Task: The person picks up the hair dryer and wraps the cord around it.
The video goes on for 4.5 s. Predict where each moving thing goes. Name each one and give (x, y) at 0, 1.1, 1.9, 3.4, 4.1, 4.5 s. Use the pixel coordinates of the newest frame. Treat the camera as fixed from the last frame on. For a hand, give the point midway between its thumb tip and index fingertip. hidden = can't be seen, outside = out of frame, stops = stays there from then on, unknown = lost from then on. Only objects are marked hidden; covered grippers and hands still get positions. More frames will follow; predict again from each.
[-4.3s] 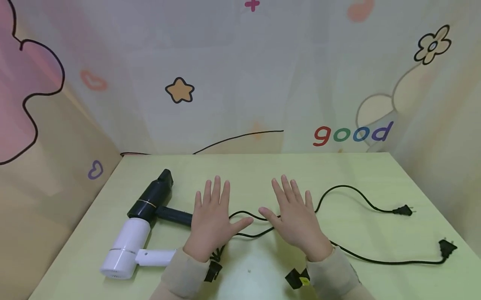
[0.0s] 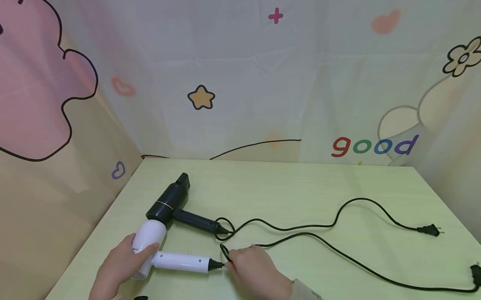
white hair dryer with black cord: (153, 254) (174, 234) (235, 215) (232, 194) (227, 193) (225, 192)
left hand: (157, 234) (172, 216) (227, 196) (225, 184) (220, 185) (218, 184)
right hand: (234, 259) (265, 227) (298, 209) (270, 212) (255, 227) (252, 228)

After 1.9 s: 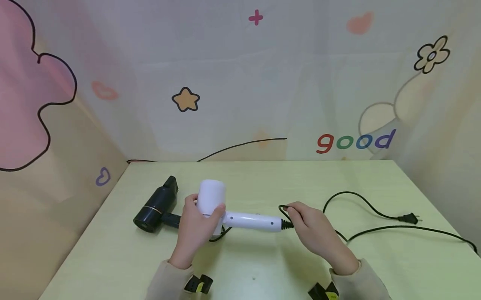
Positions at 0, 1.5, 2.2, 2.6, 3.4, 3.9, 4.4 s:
white hair dryer with black cord: (219, 213) (216, 193) (211, 194) (209, 193) (210, 195) stops
left hand: (215, 197) (212, 185) (208, 186) stops
right hand: (285, 205) (257, 210) (243, 226) (240, 227) (243, 225) (253, 221) (261, 216)

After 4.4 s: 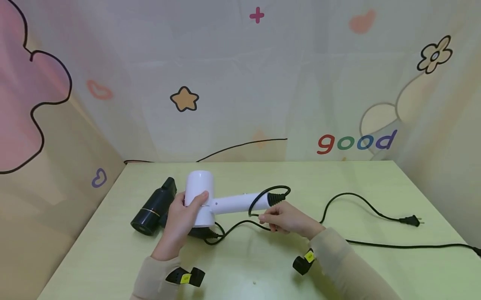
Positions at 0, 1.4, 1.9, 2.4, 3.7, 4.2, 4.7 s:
white hair dryer with black cord: (208, 202) (206, 211) (208, 211) (202, 206) (200, 196) stops
left hand: (206, 190) (210, 194) (212, 195) (204, 191) (200, 184) stops
right hand: (262, 218) (272, 196) (277, 206) (247, 224) (254, 243) (261, 249) (270, 238)

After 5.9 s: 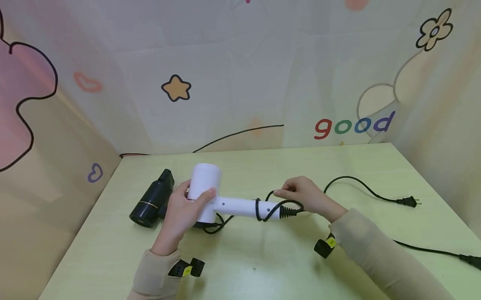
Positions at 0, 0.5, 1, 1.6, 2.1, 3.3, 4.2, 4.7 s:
white hair dryer with black cord: (210, 198) (221, 204) (224, 205) (221, 195) (216, 184) (206, 176) (216, 184) (220, 190)
left hand: (213, 183) (223, 185) (225, 185) (219, 180) (214, 171) (201, 165) (212, 171) (218, 176)
right hand: (279, 195) (276, 186) (274, 185) (274, 191) (276, 207) (273, 209) (280, 197) (288, 191)

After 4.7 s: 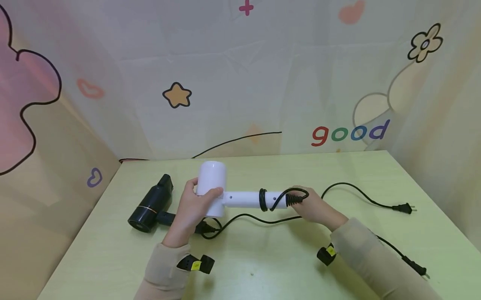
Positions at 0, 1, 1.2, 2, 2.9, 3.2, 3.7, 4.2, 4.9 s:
white hair dryer with black cord: (219, 194) (227, 207) (229, 209) (228, 206) (219, 190) (217, 188) (207, 183) (205, 182) (212, 184)
left hand: (216, 181) (227, 189) (229, 190) (225, 188) (215, 177) (211, 175) (202, 172) (200, 172) (205, 173)
right hand: (285, 196) (287, 185) (287, 185) (283, 190) (281, 207) (275, 215) (274, 228) (274, 227) (277, 220)

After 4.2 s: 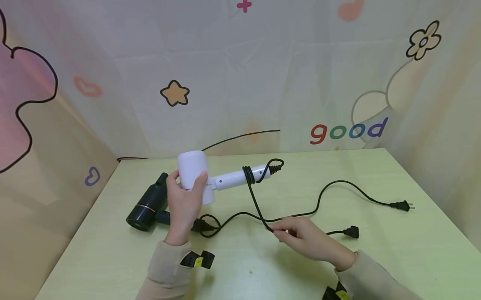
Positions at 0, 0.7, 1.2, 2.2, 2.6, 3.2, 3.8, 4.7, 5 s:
white hair dryer with black cord: (204, 181) (210, 183) (213, 187) (226, 200) (229, 206) (233, 212) (230, 209) (218, 194) (214, 190)
left hand: (198, 170) (203, 172) (208, 174) (225, 183) (230, 187) (233, 193) (230, 191) (214, 180) (209, 176)
right hand: (272, 225) (276, 218) (278, 207) (284, 191) (285, 188) (284, 188) (280, 187) (272, 201) (271, 211)

